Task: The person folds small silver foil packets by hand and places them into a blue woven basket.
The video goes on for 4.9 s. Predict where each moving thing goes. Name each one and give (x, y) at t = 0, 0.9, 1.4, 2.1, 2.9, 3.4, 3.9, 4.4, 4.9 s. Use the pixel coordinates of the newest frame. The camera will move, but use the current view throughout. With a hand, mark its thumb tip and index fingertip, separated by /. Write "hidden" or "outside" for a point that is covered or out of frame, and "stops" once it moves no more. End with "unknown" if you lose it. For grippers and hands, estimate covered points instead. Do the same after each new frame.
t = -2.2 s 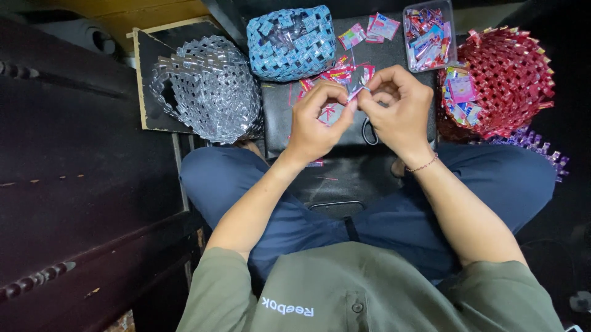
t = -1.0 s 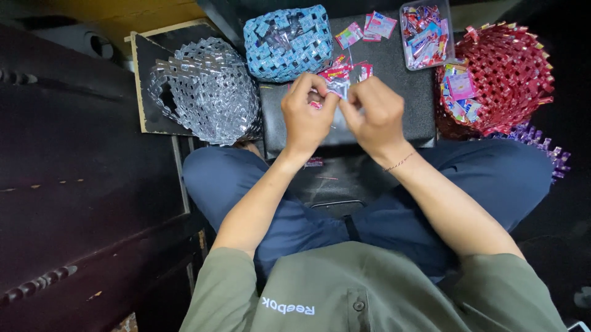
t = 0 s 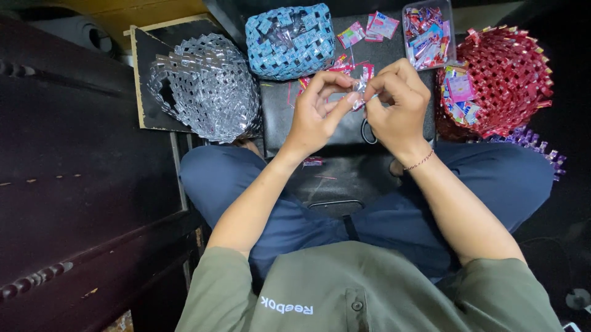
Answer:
small silver foil packet: (359, 92) (344, 79) (344, 82) (345, 80) (339, 80) (355, 94) (359, 99) (358, 93) (354, 79)
left hand: (354, 103)/(347, 83) (334, 88)/(330, 88) (334, 86)/(331, 92) (339, 95)/(329, 89) (335, 96)/(327, 92) (346, 93)/(345, 76) (348, 93)/(351, 102) (345, 91)/(348, 98) (337, 86)/(339, 90)
right hand: (367, 94)/(368, 96) (345, 89)/(360, 80) (356, 85)/(353, 90) (352, 92)/(358, 81) (350, 87)/(355, 78) (356, 89)/(372, 96) (350, 86)/(379, 103) (375, 97)/(378, 95) (369, 86)/(373, 87)

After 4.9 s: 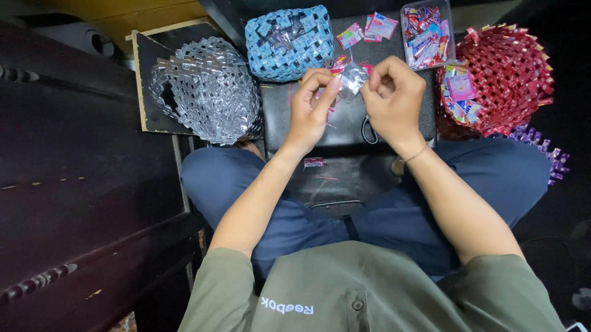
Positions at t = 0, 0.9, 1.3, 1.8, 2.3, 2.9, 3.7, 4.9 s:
small silver foil packet: (353, 79) (342, 93) (345, 90) (354, 83) (343, 84) (347, 80) (345, 57) (352, 94)
left hand: (336, 86)/(338, 91) (332, 85)/(334, 92) (334, 83)/(337, 89) (338, 89)/(338, 80) (342, 103)/(332, 73) (332, 89)/(331, 75) (331, 71)/(324, 57) (330, 90)/(343, 94)
right hand: (368, 86)/(372, 87) (359, 91)/(361, 90) (358, 88)/(364, 82) (368, 82)/(365, 68) (354, 91)/(358, 69) (356, 79)/(363, 73) (355, 65)/(366, 46) (362, 110)/(360, 93)

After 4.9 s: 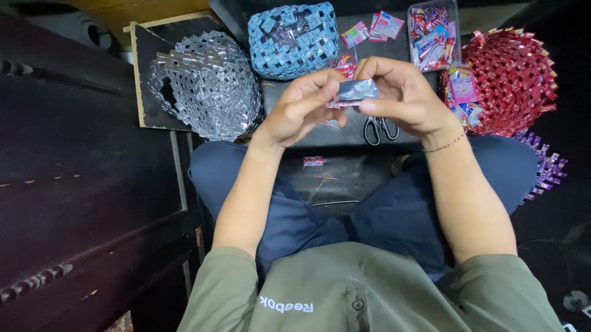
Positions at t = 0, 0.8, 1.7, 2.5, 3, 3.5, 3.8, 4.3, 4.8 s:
small silver foil packet: (356, 91) (356, 93) (360, 98) (355, 100) (353, 101) (363, 103) (321, 82) (359, 65) (351, 67)
left hand: (333, 87)/(347, 92) (335, 83)/(346, 85) (334, 93)/(346, 97) (336, 94)/(342, 91) (333, 93)/(335, 74) (350, 109)/(356, 102) (342, 88)/(347, 77) (346, 88)/(329, 60) (344, 85)/(343, 77)
right hand: (365, 109)/(362, 91) (372, 83)/(369, 92) (374, 79)/(367, 90) (367, 90)/(378, 68) (366, 88)/(376, 67) (377, 83)/(377, 59) (370, 70)/(371, 61) (370, 71)/(381, 57) (358, 77)/(372, 48)

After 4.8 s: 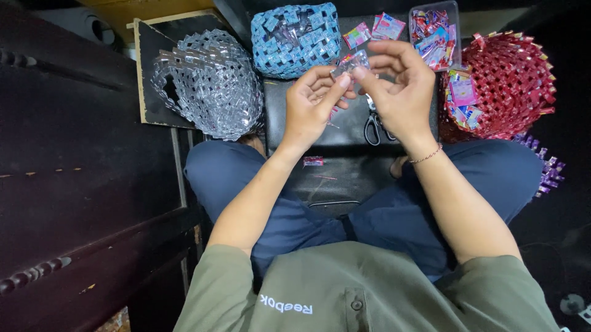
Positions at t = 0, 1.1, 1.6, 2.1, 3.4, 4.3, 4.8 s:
small silver foil packet: (351, 66) (353, 72) (351, 69) (349, 69) (352, 76) (351, 73) (345, 77)
left hand: (344, 84)/(343, 76) (339, 80)/(341, 67) (338, 77)/(338, 70) (334, 77)/(337, 62) (341, 86)/(338, 73) (345, 86)/(347, 75) (345, 86)/(345, 78)
right hand: (358, 77)/(372, 47) (362, 75)/(368, 68) (365, 64)/(366, 59) (357, 78)/(360, 61) (364, 83)/(367, 72) (363, 79)/(365, 71) (356, 79)/(362, 74)

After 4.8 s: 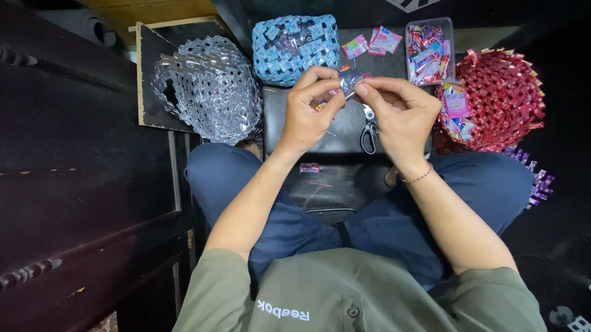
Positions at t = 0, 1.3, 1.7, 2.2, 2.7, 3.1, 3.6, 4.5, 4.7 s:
right hand: (361, 85)/(366, 81) (361, 94)/(363, 88) (358, 97)/(361, 88) (363, 92)/(363, 84) (364, 90)/(368, 82) (359, 98)/(363, 88) (364, 94)/(366, 84) (358, 98)/(361, 86) (357, 96)/(359, 86)

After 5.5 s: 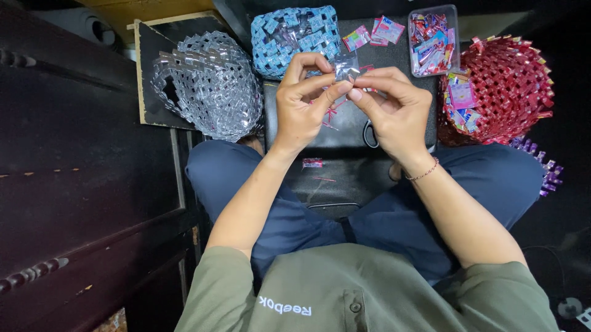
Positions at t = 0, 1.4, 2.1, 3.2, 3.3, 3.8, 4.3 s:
small silver foil packet: (346, 69) (349, 72) (351, 73) (349, 73) (349, 74) (357, 83) (357, 78)
left hand: (347, 89)/(344, 84) (350, 89)/(340, 84) (347, 88)/(341, 83) (335, 84)/(341, 73) (334, 84)/(341, 71) (349, 95)/(351, 86) (344, 94)/(343, 84)
right hand: (352, 96)/(355, 85) (349, 100)/(352, 88) (354, 92)/(358, 85) (377, 74)/(375, 54) (373, 76)/(364, 65) (365, 87)/(365, 76) (371, 78)/(367, 64)

